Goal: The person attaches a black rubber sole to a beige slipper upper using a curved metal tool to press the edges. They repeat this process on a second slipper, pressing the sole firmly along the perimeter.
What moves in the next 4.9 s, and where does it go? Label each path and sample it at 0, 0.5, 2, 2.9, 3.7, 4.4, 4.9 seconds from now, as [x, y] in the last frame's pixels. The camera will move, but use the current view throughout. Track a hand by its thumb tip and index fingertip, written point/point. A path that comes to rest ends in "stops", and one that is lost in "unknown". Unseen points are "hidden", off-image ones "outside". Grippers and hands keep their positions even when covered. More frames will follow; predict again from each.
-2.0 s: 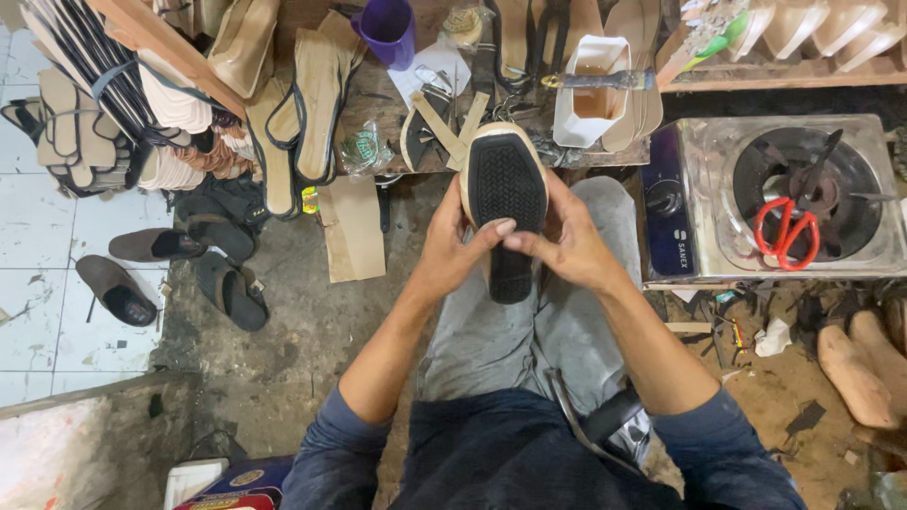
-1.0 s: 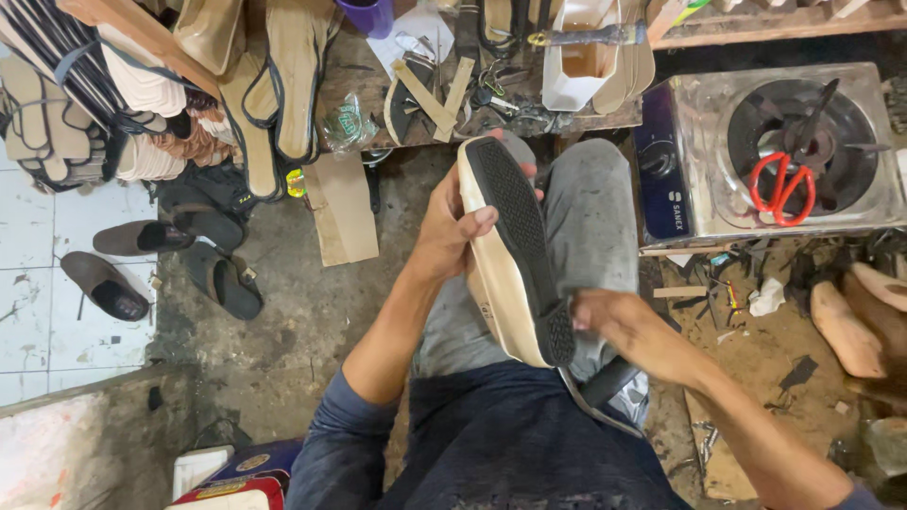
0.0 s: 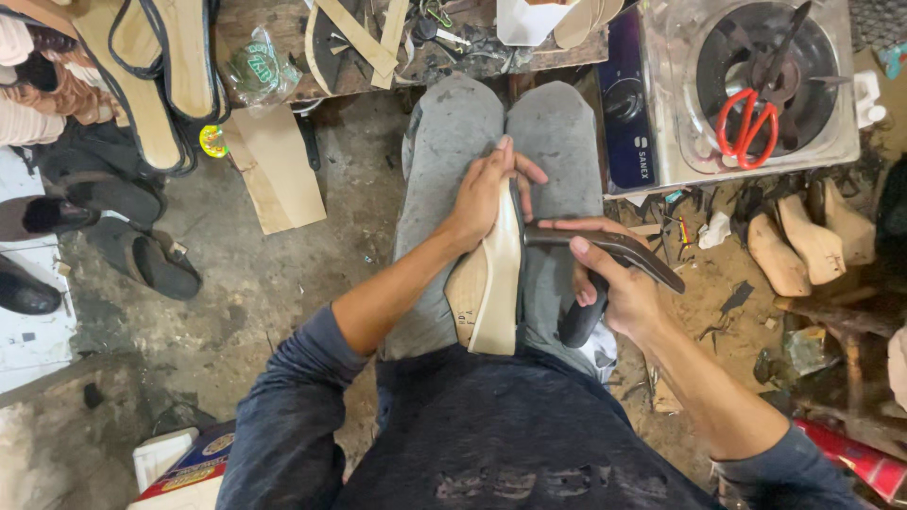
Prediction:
beige shoe with black sole on a wooden last: [490, 269] [488, 258] [494, 254] [532, 208] [514, 207] [505, 204] [493, 234]
curved metal cobbler's hammer with black handle: [602, 262] [586, 199] [579, 89] [770, 350] [734, 341] [683, 315] [627, 342]
left hand: [504, 143]/[539, 182] [492, 138]/[524, 180] [498, 134]/[531, 166] [636, 156]/[666, 189] [615, 193]/[641, 224] [606, 216]/[631, 236] [494, 233]/[456, 192]
right hand: [576, 241]/[558, 226] [559, 210]/[544, 201] [544, 161]/[535, 158] [664, 305]/[659, 274] [643, 309]/[638, 277] [652, 292]/[631, 256] [593, 329]/[579, 296]

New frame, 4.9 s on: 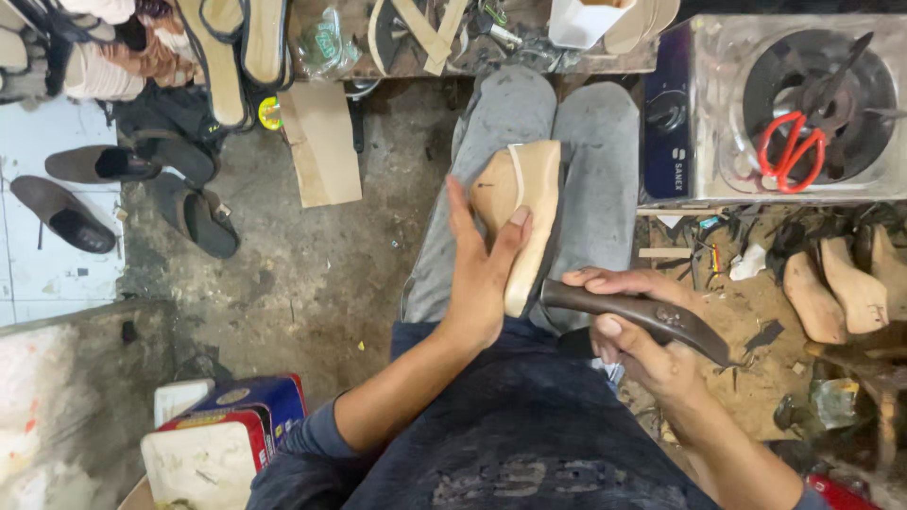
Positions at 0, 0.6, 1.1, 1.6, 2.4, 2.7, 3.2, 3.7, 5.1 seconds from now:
beige shoe with black sole on a wooden last: [522, 215] [543, 223] [545, 215] [545, 220] [543, 226] [544, 224] [542, 221] [533, 267] [535, 232]
curved metal cobbler's hammer with black handle: [635, 317] [669, 376] [663, 362] [669, 347] [663, 314] [659, 279] [660, 208] [633, 285] [652, 222]
left hand: [523, 213]/[491, 173] [556, 245]/[546, 236] [563, 254]/[539, 230] [562, 266]/[531, 233] [564, 281]/[526, 241] [562, 283]/[531, 243] [563, 272]/[540, 235] [517, 224]/[514, 202] [553, 192]/[559, 181]
right hand: [606, 317]/[596, 284] [624, 357]/[622, 330] [632, 338]/[623, 318] [620, 320]/[615, 305] [617, 287]/[615, 277] [615, 255]/[615, 250] [610, 189]/[612, 181] [629, 262]/[611, 247] [624, 197]/[621, 188]

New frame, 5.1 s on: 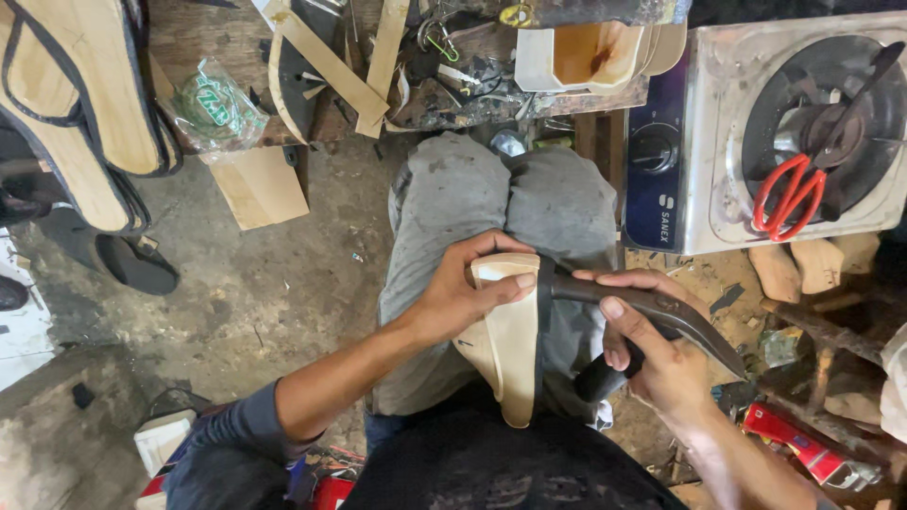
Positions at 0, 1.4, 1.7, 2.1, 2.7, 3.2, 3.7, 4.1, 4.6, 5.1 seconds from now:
beige shoe with black sole on a wooden last: [510, 333] [570, 407] [622, 375] [617, 336] [572, 176] [543, 174] [463, 233] [491, 336] [521, 350] [539, 358]
curved metal cobbler's hammer with black handle: [638, 315] [652, 378] [556, 422] [540, 445] [540, 445] [540, 445] [540, 445] [573, 446] [690, 408] [667, 418]
left hand: [528, 283]/[533, 261] [596, 372]/[577, 370] [680, 322]/[615, 319] [600, 313]/[595, 229] [529, 252]/[541, 123] [495, 262]/[497, 117] [445, 282]/[466, 200] [486, 345]/[493, 259] [530, 337]/[544, 307] [557, 337]/[557, 328]
right hand: [610, 304]/[605, 282] [665, 407]/[663, 365] [546, 448]/[521, 423] [620, 342]/[712, 294] [736, 130]/[668, 95] [682, 139]/[629, 101] [627, 361]/[629, 344] [564, 451]/[558, 431] [689, 404]/[665, 343] [665, 420]/[654, 370]

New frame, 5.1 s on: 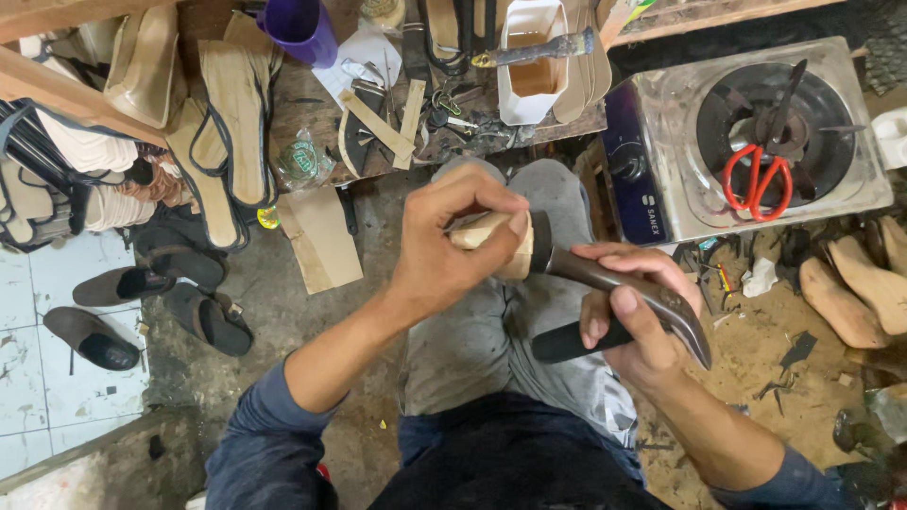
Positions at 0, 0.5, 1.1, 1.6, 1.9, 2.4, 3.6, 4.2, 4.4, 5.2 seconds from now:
beige shoe with black sole on a wooden last: [507, 241] [512, 226] [515, 280] [503, 276] [504, 279] [490, 317] [520, 277] stops
curved metal cobbler's hammer with black handle: [626, 295] [665, 250] [662, 340] [644, 327] [643, 351] [626, 354] [628, 340] [612, 314] [610, 295] [598, 250]
left hand: [517, 222]/[514, 211] [529, 212]/[524, 195] [526, 295]/[528, 280] [519, 304]/[519, 290] [528, 322]/[528, 310] [460, 311]/[452, 278] [531, 312]/[511, 286] stops
right hand: [624, 295]/[610, 262] [633, 262]/[619, 235] [637, 342]/[621, 311] [620, 336]/[602, 308] [637, 348]/[615, 324] [610, 351]/[589, 332] [590, 320]/[586, 313] [586, 291]/[584, 287] [587, 274]/[586, 273] [560, 229]/[566, 227]

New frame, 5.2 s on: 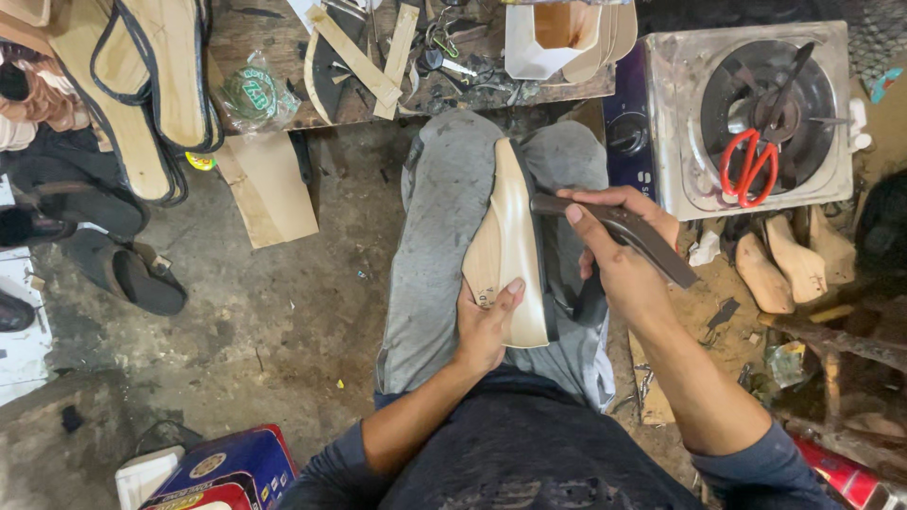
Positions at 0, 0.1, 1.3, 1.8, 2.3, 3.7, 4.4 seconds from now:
beige shoe with black sole on a wooden last: [507, 248] [508, 248] [503, 153] [511, 163] [507, 159] [505, 153] [500, 160]
curved metal cobbler's hammer with black handle: [612, 234] [613, 226] [648, 236] [670, 215] [648, 184] outside [685, 223]
left hand: [516, 286]/[496, 255] [516, 286]/[496, 256] [426, 130]/[410, 123] [416, 114]/[428, 115] [436, 120]/[442, 124] [410, 112]/[417, 115] [401, 115]/[417, 120]
right hand: [573, 208]/[578, 204] [571, 204]/[575, 201] [628, 232]/[644, 226] [616, 207]/[625, 180] [584, 191]/[579, 165] outside/[858, 268] [633, 201]/[648, 176]

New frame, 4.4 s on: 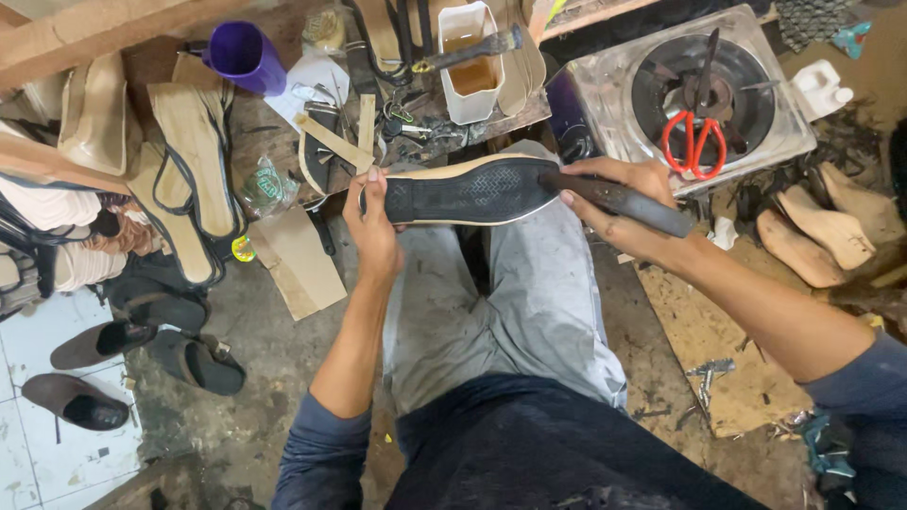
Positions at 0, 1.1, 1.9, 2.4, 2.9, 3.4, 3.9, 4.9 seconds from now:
beige shoe with black sole on a wooden last: [462, 193] [457, 192] [467, 191] [460, 187] [445, 187] [468, 184] stops
curved metal cobbler's hammer with black handle: [616, 201] [555, 159] [590, 214] [560, 192] [506, 210] [660, 254] [600, 277] [588, 228]
left hand: [371, 175]/[387, 177] [377, 171]/[388, 172] [382, 169]/[394, 176] [391, 172]/[397, 176] [393, 171]/[398, 174] [360, 183]/[391, 174] [361, 178]/[397, 173] [357, 184]/[384, 174]
right hand: [567, 194]/[573, 170] [513, 187]/[498, 164] [548, 219]/[533, 195] [514, 212]/[504, 189] [465, 213]/[464, 187] [689, 302]/[611, 228] [476, 272]/[475, 242] [556, 242]/[561, 216]

